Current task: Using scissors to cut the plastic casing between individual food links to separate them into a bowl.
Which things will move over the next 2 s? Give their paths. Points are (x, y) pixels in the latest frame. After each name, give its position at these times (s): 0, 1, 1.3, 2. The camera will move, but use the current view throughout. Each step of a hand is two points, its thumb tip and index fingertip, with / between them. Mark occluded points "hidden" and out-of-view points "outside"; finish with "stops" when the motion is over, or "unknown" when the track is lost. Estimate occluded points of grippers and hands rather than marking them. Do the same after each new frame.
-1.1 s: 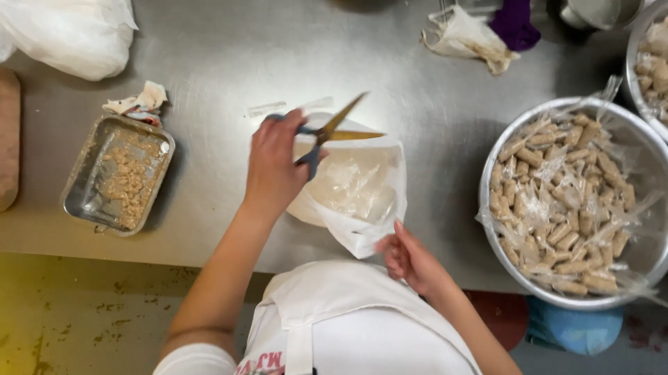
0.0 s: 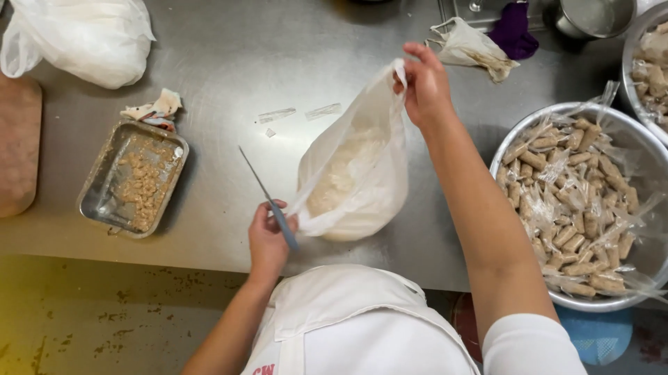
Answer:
scissors with blue-gray handles: (271, 202) (267, 174) (336, 118) (299, 108)
left hand: (295, 215)/(285, 209) (296, 188)/(278, 176) (335, 138)/(323, 118) (325, 130)/(312, 118)
right hand: (403, 70)/(406, 52) (401, 169)/(399, 158) (389, 134)/(385, 128) (347, 203)/(333, 170)

